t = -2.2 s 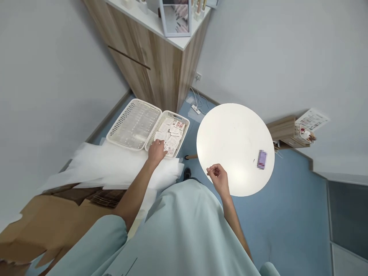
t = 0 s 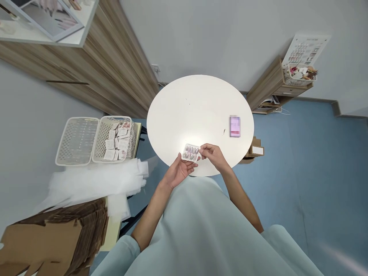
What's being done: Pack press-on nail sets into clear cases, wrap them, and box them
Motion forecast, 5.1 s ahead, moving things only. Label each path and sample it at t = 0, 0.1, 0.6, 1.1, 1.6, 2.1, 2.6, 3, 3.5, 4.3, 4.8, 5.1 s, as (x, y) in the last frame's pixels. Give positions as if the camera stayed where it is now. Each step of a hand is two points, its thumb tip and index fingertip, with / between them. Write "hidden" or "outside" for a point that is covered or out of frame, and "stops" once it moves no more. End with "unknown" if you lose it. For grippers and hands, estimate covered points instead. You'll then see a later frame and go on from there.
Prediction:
press-on nail card: (191, 153) (189, 153) (173, 147) (156, 158) (148, 170) (144, 167) (150, 168) (152, 171) (151, 170) (141, 169) (154, 159) (159, 151)
left hand: (182, 151)/(195, 155) (180, 151)/(194, 154) (171, 156)/(166, 146) (140, 162)/(144, 159) (124, 177)/(149, 170) (136, 180)/(134, 164) (128, 176)/(138, 168) (131, 179)/(139, 172) (132, 180)/(140, 172) (113, 166)/(135, 160) (134, 162)/(144, 160) (146, 154)/(150, 155)
right hand: (199, 149)/(200, 153) (196, 149)/(197, 153) (171, 150)/(174, 152) (152, 156)/(160, 160) (137, 170)/(145, 172) (133, 176)/(138, 177) (146, 173)/(151, 175) (147, 173)/(153, 176) (147, 174)/(153, 173) (134, 183)/(140, 181) (150, 160)/(156, 162) (161, 145)/(163, 148)

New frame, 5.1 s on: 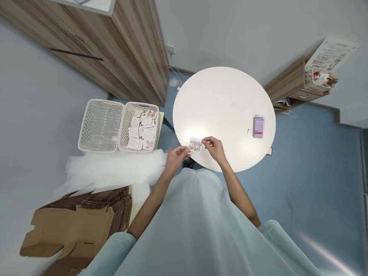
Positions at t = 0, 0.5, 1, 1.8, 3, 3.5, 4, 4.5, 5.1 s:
press-on nail card: (195, 145) (188, 143) (188, 143) hidden hidden hidden (189, 142) stops
clear hinged plastic case: hidden hidden hidden (103, 147) (109, 133) (183, 139) (224, 159) (230, 148) (221, 150)
left hand: (191, 148)/(189, 148) (185, 143)/(184, 144) (179, 147)/(180, 145) (108, 147)/(100, 142) (119, 140)/(89, 123) (186, 149)/(173, 127) (217, 158)/(220, 146) (227, 153)/(222, 140) (224, 157)/(222, 144)
right hand: (203, 140)/(202, 142) (195, 139)/(193, 140) (193, 137)/(193, 139) (148, 144)/(153, 144) (137, 143)/(143, 143) (185, 148)/(190, 136) (233, 170)/(226, 153) (232, 159)/(230, 145) (224, 160)/(223, 149)

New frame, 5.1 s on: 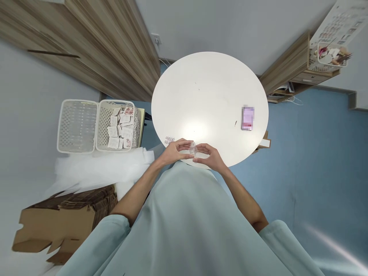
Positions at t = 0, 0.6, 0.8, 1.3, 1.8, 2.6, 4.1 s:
press-on nail card: (170, 140) (170, 140) (170, 140) (170, 140) (170, 141) (190, 137) (200, 156)
clear hinged plastic case: (193, 149) (180, 147) (178, 148) (153, 148) (132, 154) (165, 150) (202, 150)
left hand: (194, 157)/(195, 143) (170, 153)/(176, 141) (165, 156)/(173, 144) (146, 150)/(152, 137) (124, 157)/(129, 145) (158, 152)/(162, 143) (197, 153)/(196, 143)
right hand: (193, 161)/(196, 148) (182, 150)/(185, 148) (182, 145)/(185, 148) (159, 141)/(165, 143) (170, 145)/(173, 138) (194, 139)/(197, 137) (216, 139)/(214, 139)

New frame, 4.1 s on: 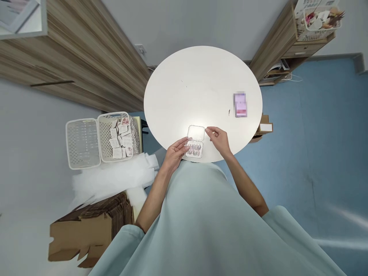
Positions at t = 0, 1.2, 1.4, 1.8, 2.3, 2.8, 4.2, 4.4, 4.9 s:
press-on nail card: (194, 149) (180, 148) (178, 147) (172, 146) (162, 146) (156, 142) (165, 141) stops
clear hinged plastic case: (195, 143) (180, 147) (178, 146) (173, 146) (163, 145) (156, 142) (165, 141) stops
left hand: (190, 146)/(189, 138) (169, 141)/(177, 138) (168, 143)/(174, 137) (164, 146)/(168, 136) (154, 152)/(157, 145) (148, 148)/(151, 146) (121, 180)/(115, 178) (120, 182)/(113, 180) (115, 186)/(119, 181)
right hand: (206, 129)/(206, 130) (186, 152)/(186, 147) (181, 156)/(182, 152) (176, 154)/(182, 155) (164, 152)/(171, 154) (157, 148)/(164, 150) (132, 166)/(137, 165) (123, 172)/(127, 171) (116, 181)/(119, 180)

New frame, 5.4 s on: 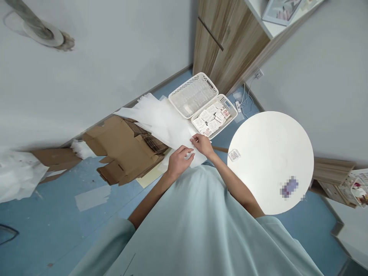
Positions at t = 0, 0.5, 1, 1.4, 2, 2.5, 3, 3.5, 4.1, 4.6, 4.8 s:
white foam wrapping sheet: (189, 151) (213, 147) (276, 178) (307, 198) (320, 197) (315, 191) (306, 185) (312, 188) (315, 189) (313, 192) (313, 188)
left hand: (192, 153)/(193, 150) (213, 130)/(208, 122) (283, 184)/(286, 164) (304, 200)/(307, 185) (315, 194)/(308, 189) (311, 189)/(302, 184) (302, 189)/(299, 186) (301, 183)/(299, 176) (309, 188)/(302, 187) (312, 194)/(300, 194) (313, 189)/(302, 188)
right hand: (191, 139)/(192, 141) (227, 153)/(225, 155) (291, 184)/(278, 178) (316, 207)/(306, 204) (317, 208)/(311, 207) (322, 206)/(308, 200) (305, 190)/(300, 182) unknown

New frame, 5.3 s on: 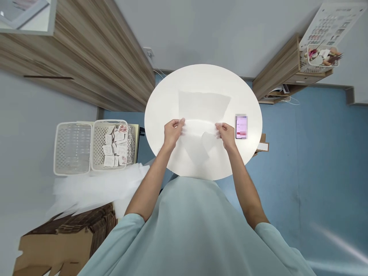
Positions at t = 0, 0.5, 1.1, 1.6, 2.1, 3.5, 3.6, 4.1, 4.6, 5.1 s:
press-on nail card: (163, 154) (163, 154) (163, 154) (163, 154) (163, 154) (163, 154) (163, 154) (166, 156) (193, 161) (196, 162)
clear hinged plastic case: (163, 154) (163, 154) (163, 154) (163, 154) (163, 154) (163, 154) (163, 154) (166, 156) (193, 161) (196, 162)
white foam wrapping sheet: (201, 126) (201, 129) (206, 137) (207, 138) (211, 153) (208, 161) (206, 162) (194, 168) (194, 168) (189, 170)
left hand: (186, 118)/(184, 125) (192, 133)/(188, 138) (192, 134)/(189, 137) (191, 141)/(189, 143) unknown
right hand: (216, 122)/(216, 127) (211, 120)/(214, 127) (214, 129)/(217, 134) (209, 142)/(211, 144) (219, 139)/(221, 141) (215, 158)/(217, 156) (214, 157)/(217, 156) (213, 161)/(217, 159) (214, 168)/(214, 168) (212, 170)/(211, 170)

